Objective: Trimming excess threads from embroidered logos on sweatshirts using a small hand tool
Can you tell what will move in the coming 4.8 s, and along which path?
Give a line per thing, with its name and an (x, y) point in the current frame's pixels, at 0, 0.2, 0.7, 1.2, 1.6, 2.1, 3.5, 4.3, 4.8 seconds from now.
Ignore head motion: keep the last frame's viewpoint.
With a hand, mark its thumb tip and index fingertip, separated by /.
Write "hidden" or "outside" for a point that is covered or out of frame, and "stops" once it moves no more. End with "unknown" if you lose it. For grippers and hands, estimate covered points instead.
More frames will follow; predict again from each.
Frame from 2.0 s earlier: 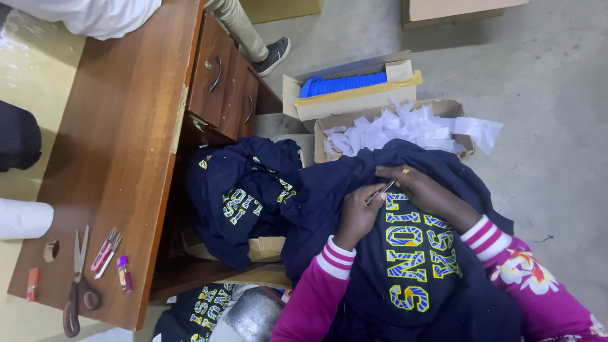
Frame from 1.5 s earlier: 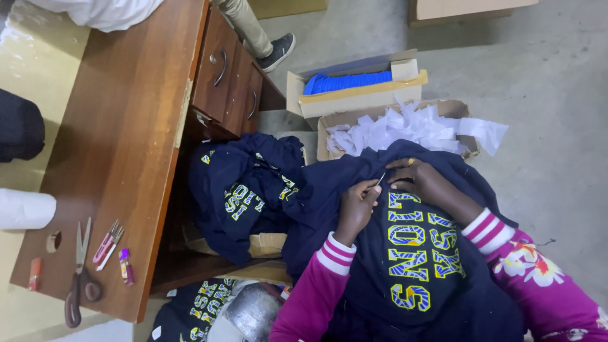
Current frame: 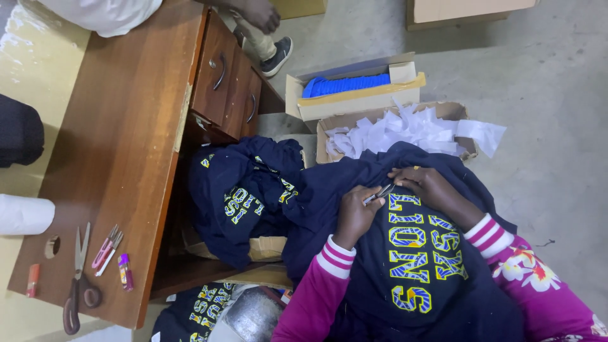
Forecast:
small metal thread snips: (379, 195) (381, 194) (380, 187) (420, 276) (419, 302) hidden (424, 230) (422, 228) (394, 196)
navy ISK LIONS sweatshirt: (411, 244) (412, 244) (413, 245) (418, 255) (412, 249) (414, 253) (421, 254) (414, 251) (411, 250)
left hand: (383, 201)/(381, 189) (380, 203)/(380, 190) (376, 194)/(379, 186) (414, 275)/(414, 278) (431, 317)/(441, 324) (407, 187)/(401, 162) (415, 240)/(424, 224) (420, 234)/(426, 221) (390, 206)/(395, 194)
right hand: (396, 182)/(393, 183) (397, 181)/(394, 181) (442, 157)/(429, 170) (506, 244)/(479, 253) (479, 236)/(466, 222) (469, 250)/(468, 248) (452, 258)/(449, 249) (464, 191)/(438, 205) (436, 214)/(427, 212)

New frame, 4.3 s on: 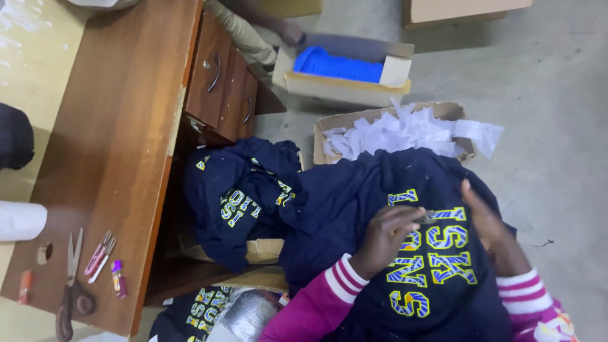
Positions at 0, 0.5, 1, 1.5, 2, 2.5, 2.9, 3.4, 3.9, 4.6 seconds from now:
small metal thread snips: (421, 219) (393, 187) (395, 192) (396, 194) (388, 184) (388, 193) (389, 192) (387, 191) (368, 224) (405, 291)
left hand: (420, 225)/(425, 212) (388, 198)/(394, 185) (390, 196)/(396, 189) (388, 197)/(395, 191) (383, 192)/(387, 181) (385, 200)/(391, 190) (384, 196)/(389, 189) (385, 197)/(391, 190) (391, 236)/(391, 211) (423, 302)/(410, 260)
right hand: (465, 181)/(438, 196) (435, 204)/(427, 203) (451, 193)/(444, 196) (452, 192)/(444, 196) (455, 196)/(444, 200) (460, 192)/(441, 195) (459, 192)/(441, 196) (457, 188)/(439, 191) (472, 220)/(455, 216) (457, 282)/(446, 277)

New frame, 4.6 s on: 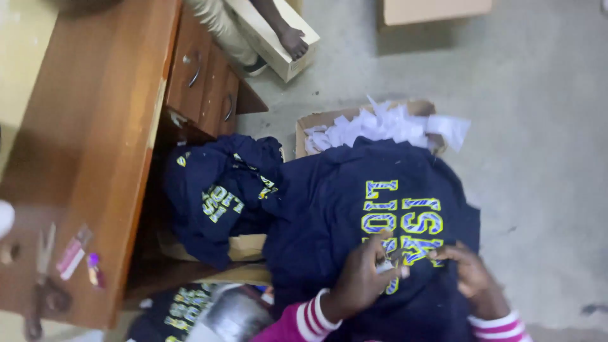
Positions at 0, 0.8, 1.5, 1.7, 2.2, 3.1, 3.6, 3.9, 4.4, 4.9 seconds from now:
small metal thread snips: (388, 263) (383, 235) (382, 239) (382, 238) (382, 232) (377, 235) (378, 231) (375, 230) (380, 233) (388, 234)
left hand: (405, 271)/(390, 234) (377, 245)/(377, 221) (377, 249)/(375, 226) (379, 248)/(377, 222) (376, 245)/(378, 223) (374, 246)/(371, 224) (374, 244)/(373, 222) (371, 244)/(369, 220) (374, 246)/(372, 220) (383, 249)/(382, 224)
right hand: (438, 255)/(428, 251) (440, 254)/(439, 247) (451, 247)/(451, 247) (446, 245)/(429, 232) (448, 244)/(442, 239) (447, 250)/(436, 241) (443, 249)/(427, 237) (445, 254)/(440, 251) (442, 255)/(438, 253) (436, 260)/(432, 256)

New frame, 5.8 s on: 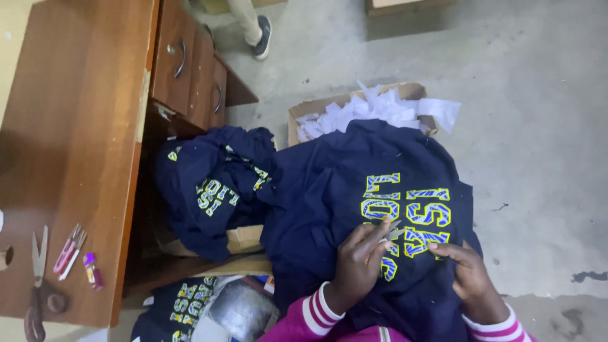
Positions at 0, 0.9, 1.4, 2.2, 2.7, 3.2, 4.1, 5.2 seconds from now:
small metal thread snips: (392, 233) (396, 237) (409, 238) (401, 240) (402, 238) (397, 240) (402, 245) (405, 237)
navy ISK LIONS sweatshirt: (391, 219) (389, 217) (390, 217) (389, 218) (389, 218) (391, 212) (394, 212) (379, 226)
left hand: (387, 244)/(390, 219) (390, 248)/(396, 227) (401, 249)/(409, 230) (394, 246)/(402, 226) (394, 244)/(402, 224) (388, 247)/(397, 227) (389, 252)/(399, 235) (326, 157)/(328, 146)
right hand: (430, 266)/(428, 250) (446, 262)/(439, 233) (440, 235)/(429, 228) (450, 239)/(438, 231) (447, 237)/(436, 227) (442, 260)/(443, 225) (457, 227)/(438, 223) (435, 299)/(422, 277)

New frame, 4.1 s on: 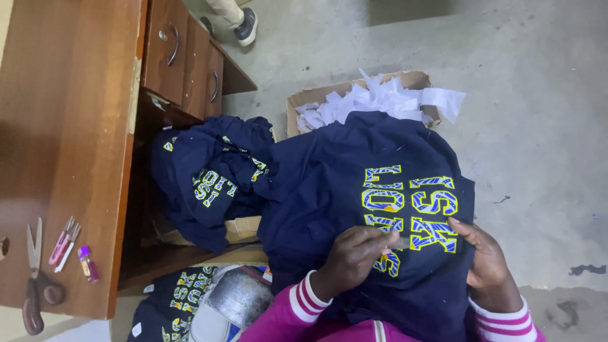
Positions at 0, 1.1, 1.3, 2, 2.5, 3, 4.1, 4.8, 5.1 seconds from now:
small metal thread snips: (399, 243) (402, 233) (403, 232) (395, 309) (404, 313) (400, 332) (386, 328) (262, 246) (226, 223)
navy ISK LIONS sweatshirt: (391, 209) (377, 223) (381, 213) (390, 218) (399, 210) (397, 231) (394, 232) (384, 220) (381, 197)
left hand: (386, 249)/(396, 233) (322, 153)/(324, 142) (366, 229)/(369, 229) (409, 324)/(428, 333) (410, 321)/(435, 334) (406, 339)/outside (408, 341)/outside (390, 316)/(391, 314) unknown
right hand: (456, 223)/(436, 219) (433, 296)/(420, 273) (425, 275)/(412, 257) (401, 154)/(394, 138) (436, 145)/(454, 122) (404, 300)/(375, 272) (388, 259)/(373, 235) (406, 233)/(401, 222) (387, 246)/(369, 220)

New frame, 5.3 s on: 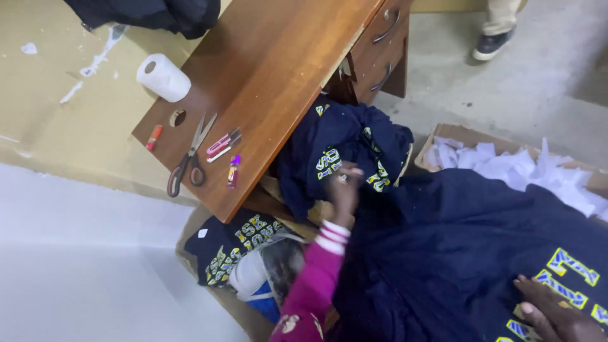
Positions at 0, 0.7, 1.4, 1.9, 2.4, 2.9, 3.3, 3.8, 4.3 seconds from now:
small metal thread snips: (342, 179) (303, 206) (412, 306) outside outside outside (516, 323) (532, 309) (535, 310)
navy ISK LIONS sweatshirt: (523, 266) outside stops
navy ISK LIONS sweatshirt: (328, 166) (383, 250) (426, 135) (481, 256) (489, 248) (500, 284) (487, 285) stops
left hand: (354, 181)/(351, 174) (342, 200)/(350, 201) (547, 167)/outside outside outside outside (529, 335)/(537, 306) (514, 316)/(536, 295) (517, 315)/(540, 297)
right hand: (523, 315)/(520, 292) (497, 298)/(505, 250) (419, 301)/(443, 286) outside (578, 290)/(566, 278) outside (561, 326)/(543, 314) (551, 338)/(551, 320) outside/(552, 326)

